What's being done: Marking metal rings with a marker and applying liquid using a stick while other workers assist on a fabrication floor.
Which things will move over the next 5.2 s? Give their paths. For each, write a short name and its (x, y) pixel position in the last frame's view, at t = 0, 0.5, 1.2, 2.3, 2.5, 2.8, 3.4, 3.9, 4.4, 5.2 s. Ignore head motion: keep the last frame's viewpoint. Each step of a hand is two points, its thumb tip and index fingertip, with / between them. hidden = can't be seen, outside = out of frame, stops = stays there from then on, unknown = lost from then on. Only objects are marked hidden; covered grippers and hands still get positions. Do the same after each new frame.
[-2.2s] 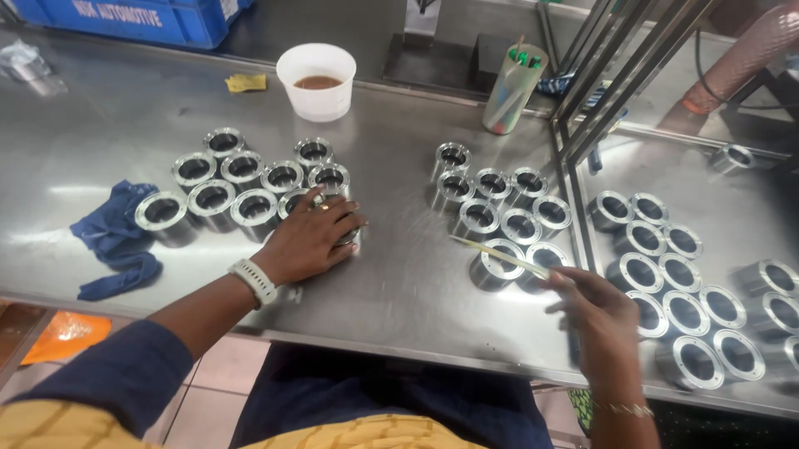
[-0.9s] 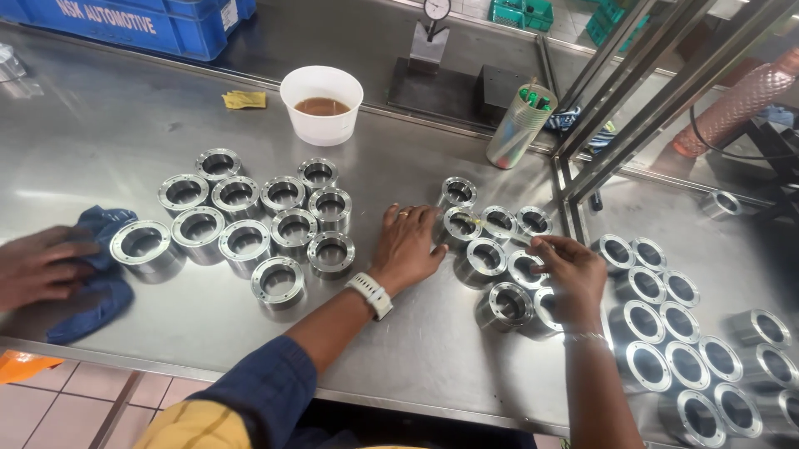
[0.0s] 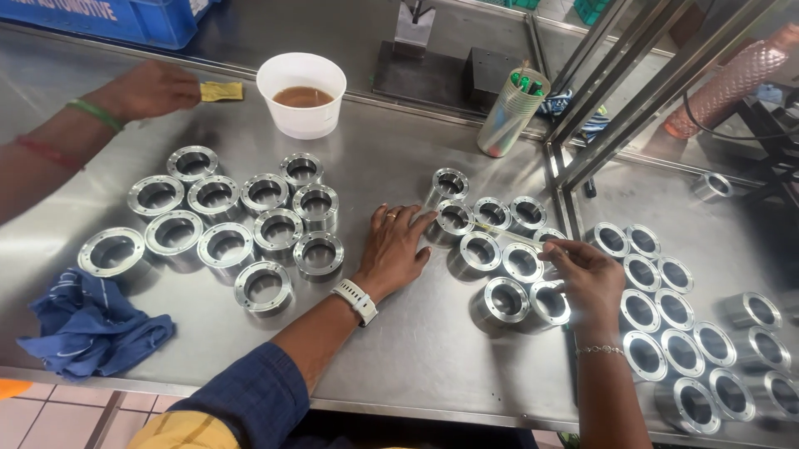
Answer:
plastic dropper stick: (509, 234) (516, 242) (493, 182) (479, 195) (501, 195) (505, 204) (499, 207) (539, 218) (528, 225) (523, 221)
steel ring: (448, 186) (448, 186) (448, 186) (448, 186) (448, 186) (448, 186) (448, 186) (433, 187) (304, 188) (148, 185)
steel ring: (452, 222) (452, 222) (452, 222) (452, 222) (452, 222) (452, 222) (452, 222) (425, 222) (294, 225) (169, 223)
steel ring: (315, 207) (315, 207) (315, 207) (315, 207) (315, 207) (315, 207) (315, 207) (315, 207) (247, 198) (88, 204)
left hand: (428, 250)/(433, 210) (427, 253)/(433, 214) (426, 255)/(433, 210) (426, 255)/(432, 210) (427, 255)/(432, 210) (427, 256)/(432, 210) (431, 251)/(431, 211) (424, 219)/(437, 189) (279, 222)/(299, 191) (326, 292)/(331, 258)
right hand: (549, 246)/(550, 242) (553, 251)/(557, 247) (517, 184)/(520, 184) (509, 200)/(511, 198) (531, 202)/(533, 200) (534, 208)/(538, 206) (531, 210)/(535, 209) (574, 228)/(573, 226) (563, 239)/(564, 234) (555, 229)/(557, 229)

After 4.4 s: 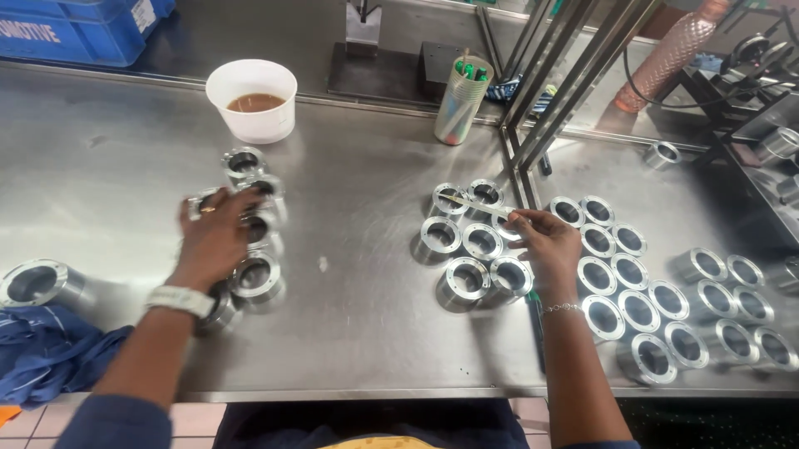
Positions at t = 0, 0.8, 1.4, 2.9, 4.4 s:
plastic dropper stick: (481, 207) (477, 204) (503, 211) (499, 235) (272, 104)
steel ring: (261, 193) (88, 207) stops
steel ring: (256, 231) (118, 242) stops
steel ring: (204, 208) (36, 230) stops
left hand: (241, 230)/(257, 197) (289, 292)/(291, 258) (343, 267)/(345, 247) (348, 273)/(352, 256) (365, 289)/(367, 275)
right hand: (513, 216)/(515, 212) (506, 207)/(509, 207) (533, 213)/(533, 213) (526, 240)/(528, 238) (289, 94)/(296, 96)

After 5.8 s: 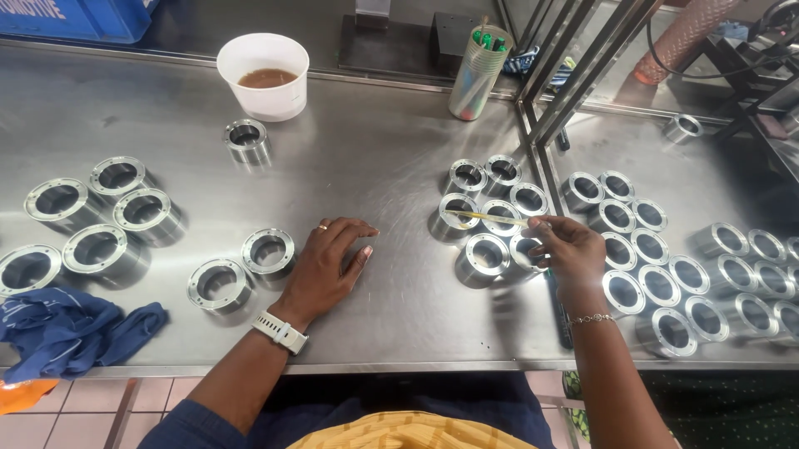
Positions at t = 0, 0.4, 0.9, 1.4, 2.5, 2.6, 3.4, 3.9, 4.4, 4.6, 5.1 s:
plastic dropper stick: (497, 218) (495, 219) (522, 233) (524, 212) (538, 216) (541, 216) (567, 236) (549, 242) (556, 253) (542, 254) (539, 251)
right hand: (535, 221)/(533, 222) (533, 222)/(531, 222) (564, 238)/(565, 238) (560, 220)/(562, 220) (581, 224)/(582, 223) (584, 223)/(585, 223) (611, 246)/(613, 245) (592, 250)/(591, 246) (598, 260)/(599, 258) (583, 260)/(584, 256) (579, 257)/(580, 255)

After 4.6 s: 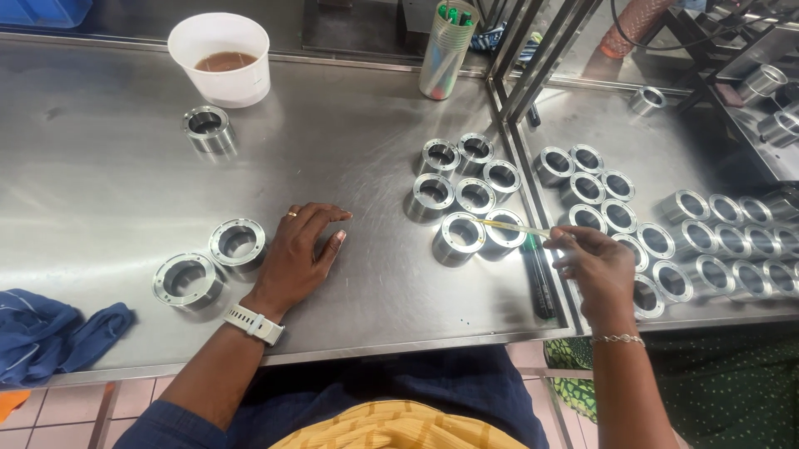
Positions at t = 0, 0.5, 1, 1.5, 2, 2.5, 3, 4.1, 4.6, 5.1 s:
plastic dropper stick: (517, 228) (515, 225) (507, 245) (515, 242) (541, 243) (568, 245) (566, 254) (548, 225) (566, 230) (568, 232)
steel ring: (459, 237) (459, 237) (459, 237) (459, 237) (459, 237) (459, 237) (467, 230) (469, 225) stops
left hand: (343, 237)/(347, 218) (343, 236)/(347, 217) (343, 234)/(348, 215) (344, 234)/(349, 215) (344, 233)/(348, 215) (442, 241)/(444, 204) (476, 226)/(478, 194) (484, 228)/(478, 189) (493, 228)/(480, 185) (493, 228)/(480, 184)
right hand: (556, 232)/(558, 228) (553, 229)/(554, 227) (553, 247)/(552, 247) (560, 247)/(558, 244) (584, 247)/(584, 244) (614, 254)/(612, 251) (610, 261)/(610, 259) (584, 233)/(586, 228) (610, 240)/(609, 237) (613, 242)/(613, 240)

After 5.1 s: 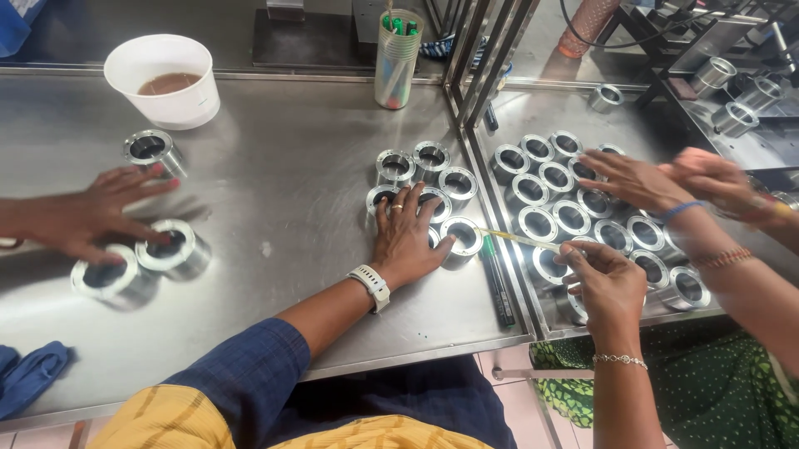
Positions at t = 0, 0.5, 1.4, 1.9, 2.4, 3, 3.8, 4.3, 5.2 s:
plastic dropper stick: (524, 241) (515, 204) (511, 210) (514, 194) (501, 188) (488, 201) (460, 171) (465, 172) (466, 152)
steel ring: (382, 202) (340, 203) hidden hidden hidden hidden outside stops
steel ring: (432, 206) (396, 208) outside stops
steel ring: (427, 239) (282, 252) outside stops
steel ring: (459, 241) (406, 250) (22, 226) stops
left hand: (452, 242)/(436, 198) (403, 246)/(393, 214) (246, 236)/(257, 200) (293, 269)/(310, 251) stops
right hand: (566, 248)/(567, 246) (549, 212)/(550, 211) (546, 216)/(548, 215) (546, 199)/(549, 199) (532, 190)/(533, 191) (522, 207)/(523, 204) (488, 172)/(490, 171) (493, 173)/(497, 173) (491, 150)/(493, 150)

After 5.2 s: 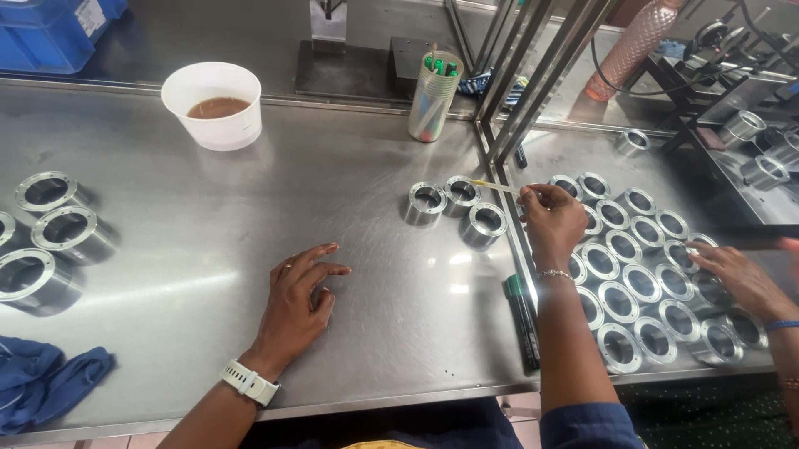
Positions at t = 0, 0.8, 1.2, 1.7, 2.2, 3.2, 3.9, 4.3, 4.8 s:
plastic dropper stick: (499, 187) (552, 212) (480, 182) (255, 90) (248, 99) (248, 99) (225, 95) (226, 93) (233, 97)
steel ring: (426, 203) (420, 196) (350, 202) (94, 247) (50, 264) outside stops
steel ring: (484, 224) (486, 216) (415, 235) (178, 258) (123, 239) (132, 295) stops
left hand: (325, 292)/(344, 275) (511, 218)/(493, 179) (416, 231)/(418, 213) (187, 242)/(190, 207) (125, 232)/(129, 189) (136, 380)/(135, 367) (123, 329)/(60, 288) (92, 342)/(54, 303) (96, 343)/(71, 304)
right hand: (525, 187)/(526, 188) (596, 225)/(597, 224) (525, 194)/(520, 191) (285, 89)/(283, 84) (265, 130)/(280, 111) (329, 182)/(334, 162) (239, 85)/(256, 72) (247, 83)/(252, 77) (262, 88)/(260, 87)

